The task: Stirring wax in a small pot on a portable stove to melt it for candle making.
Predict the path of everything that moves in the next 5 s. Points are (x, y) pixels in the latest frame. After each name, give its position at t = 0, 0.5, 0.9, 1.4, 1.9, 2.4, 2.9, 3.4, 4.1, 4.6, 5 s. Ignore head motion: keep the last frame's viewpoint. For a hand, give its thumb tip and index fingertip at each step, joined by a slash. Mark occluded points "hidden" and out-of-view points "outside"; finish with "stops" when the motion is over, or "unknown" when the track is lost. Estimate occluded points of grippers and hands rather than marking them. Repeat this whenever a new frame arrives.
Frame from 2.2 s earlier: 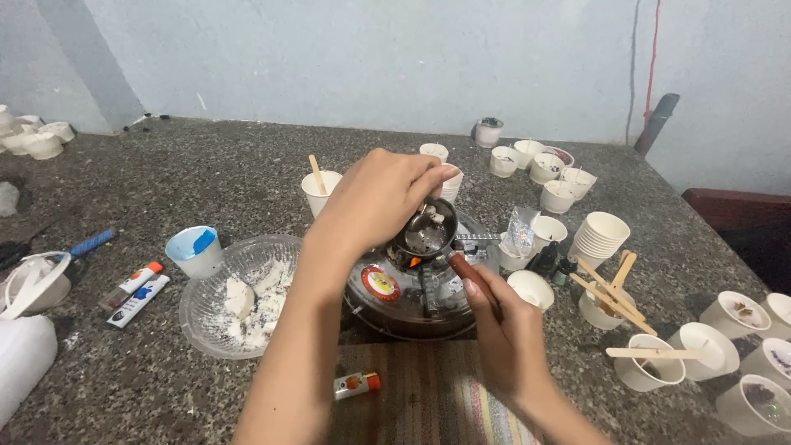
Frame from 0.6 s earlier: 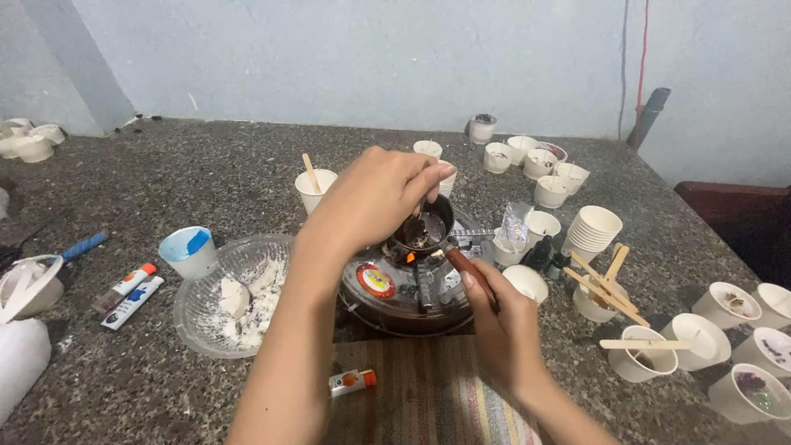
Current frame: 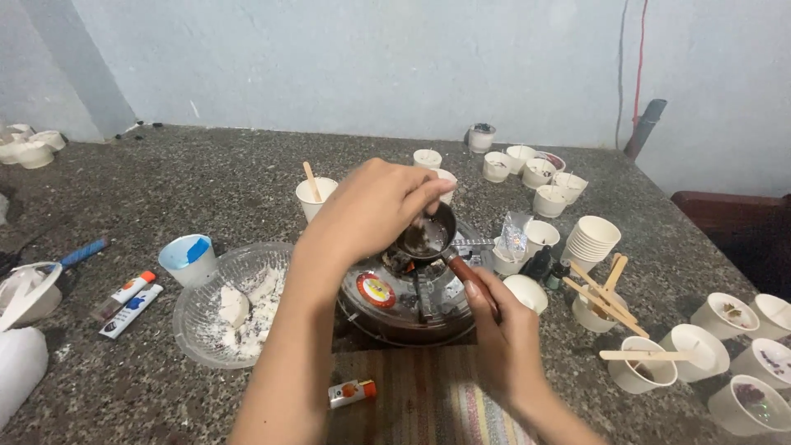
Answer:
small metal pot with wooden handle: (429, 232) (429, 233) (428, 231) (424, 232) (421, 232) (421, 234) (426, 233) (425, 233) (415, 244) stops
small metal stirring spoon: (415, 230) (423, 230) (415, 231) (412, 216) (411, 216) (410, 231) (422, 234) (427, 230) (405, 234) (404, 240) (410, 248)
left hand: (450, 185)/(430, 219) (452, 178)/(446, 210) (450, 180)/(430, 217) (437, 177)/(433, 192) (433, 180)/(415, 205) (434, 184)/(418, 221) (451, 187)/(438, 226) (449, 182)/(439, 217) (430, 189)/(414, 210) (436, 195)/(411, 231) (445, 201)/(422, 239)
right hand: (471, 286)/(453, 272) (472, 287)/(453, 270) (471, 287)/(456, 265) (469, 288)/(453, 269) (468, 290)/(457, 268) (469, 291)/(457, 273) (472, 287)/(455, 265) (469, 288)/(455, 270) (457, 289)/(441, 272) (452, 296)/(439, 269) (453, 300)/(442, 283)

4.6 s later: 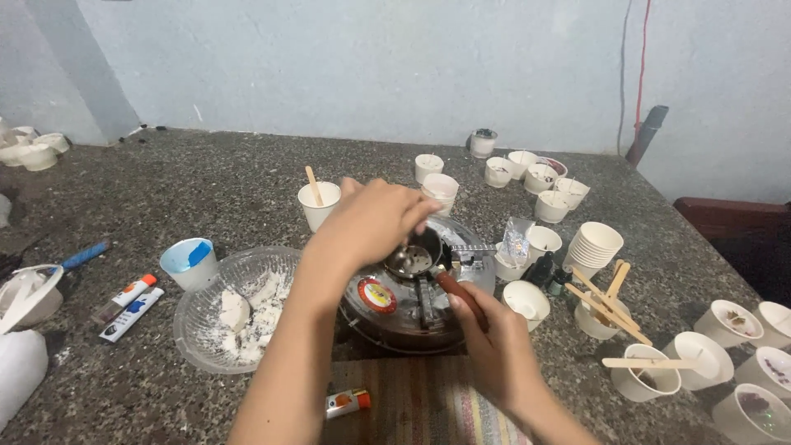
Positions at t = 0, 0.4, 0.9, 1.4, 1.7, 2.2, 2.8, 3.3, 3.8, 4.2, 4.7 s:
small metal pot with wooden handle: (413, 252) (415, 254) (415, 255) (414, 253) (415, 254) (413, 252) (417, 254) (420, 243) stops
small metal stirring spoon: (405, 247) (412, 255) (421, 249) (408, 248) (425, 234) (416, 235) (419, 254) (408, 242) (403, 235) (412, 237) (423, 236)
left hand: (438, 202)/(413, 238) (447, 208)/(423, 246) (448, 210)/(425, 247) (442, 202)/(413, 239) (446, 199)/(433, 229) (442, 198)/(426, 227) (451, 212)/(432, 247) (445, 181)/(426, 207) (440, 178)/(437, 199) (448, 185)/(435, 210) (451, 166)/(442, 213)
right hand: (453, 303)/(441, 276) (454, 307)/(443, 290) (451, 306)/(440, 287) (453, 306)/(442, 295) (451, 306)/(440, 294) (452, 306)/(440, 294) (452, 307)/(442, 306) (471, 287)/(453, 277) stops

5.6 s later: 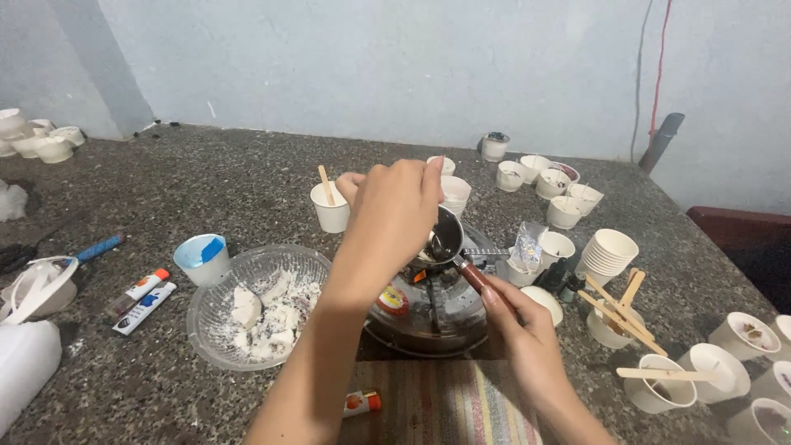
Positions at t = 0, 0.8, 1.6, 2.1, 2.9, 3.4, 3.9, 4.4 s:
left hand: (435, 157)/(431, 218) (442, 160)/(435, 218) (448, 171)/(447, 219) (459, 180)/(435, 225) (467, 201)/(445, 230) (467, 195)/(442, 228) (477, 215)/(453, 240) (472, 211)/(451, 234)

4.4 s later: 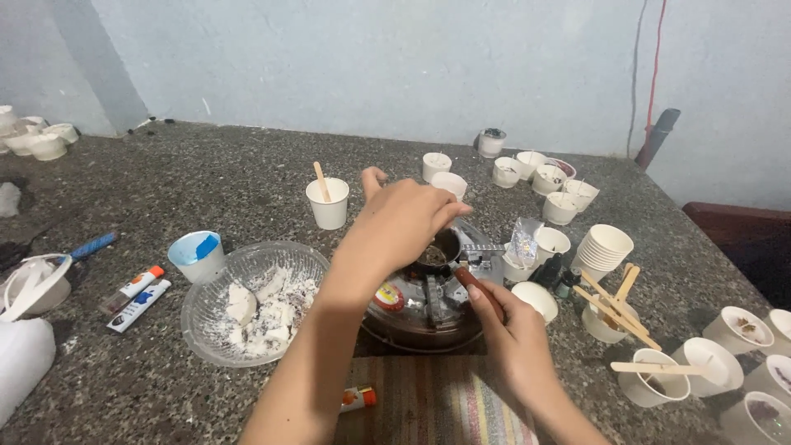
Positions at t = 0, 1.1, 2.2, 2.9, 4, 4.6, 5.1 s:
small metal pot with wooden handle: (434, 248) (436, 252) (442, 256) (445, 258) (435, 253) (448, 265) (442, 254)
left hand: (465, 206)/(444, 229) (472, 207)/(456, 230) (472, 211)/(473, 221) (486, 210)/(462, 250) (473, 204)/(443, 247) (482, 212)/(470, 233) (471, 201)/(444, 242)
right hand: (473, 289)/(460, 282) (471, 292)/(456, 285) (470, 293)/(454, 284) (469, 292)/(453, 288) (466, 296)/(453, 291) (466, 295)/(457, 311) (468, 293)/(455, 290)

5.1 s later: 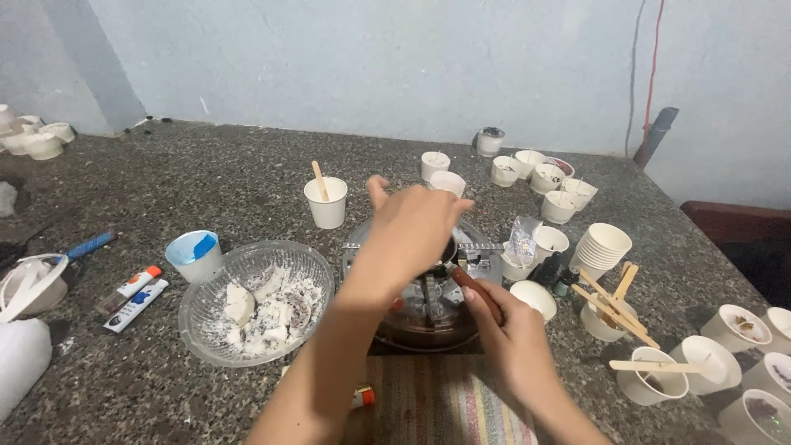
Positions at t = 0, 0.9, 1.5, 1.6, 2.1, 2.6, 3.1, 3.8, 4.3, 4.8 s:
left hand: (471, 200)/(444, 241) (465, 200)/(441, 241) (479, 203)/(450, 254) (479, 204)/(469, 247) (463, 200)/(443, 231) (449, 191)/(426, 228) (464, 208)/(434, 238) (463, 229)/(451, 249) (447, 237)/(446, 255) (444, 226)/(439, 245)

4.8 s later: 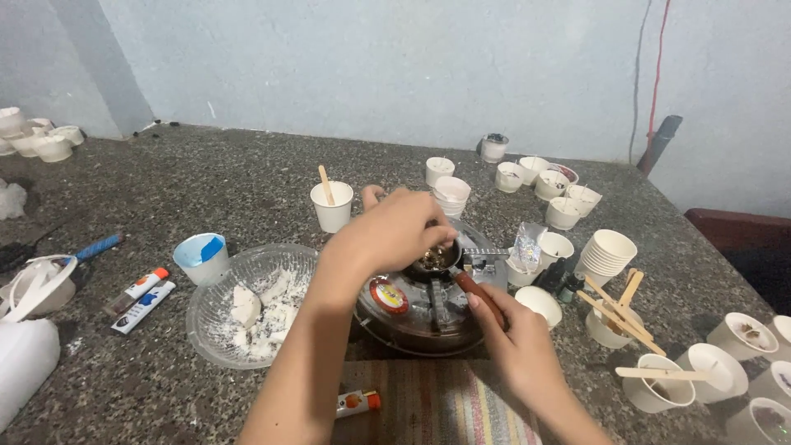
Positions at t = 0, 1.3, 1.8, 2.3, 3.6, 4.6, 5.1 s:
left hand: (450, 232)/(444, 251) (448, 204)/(419, 238) (447, 206)/(435, 236) (463, 212)/(445, 245) (464, 215)/(449, 248) (474, 219)/(451, 257) (478, 221)/(449, 261)
right hand: (473, 299)/(459, 290) (470, 299)/(456, 302) (470, 301)/(455, 298) (469, 303)/(457, 309) (470, 303)/(459, 302) (469, 303)/(461, 313) (469, 301)/(465, 322)

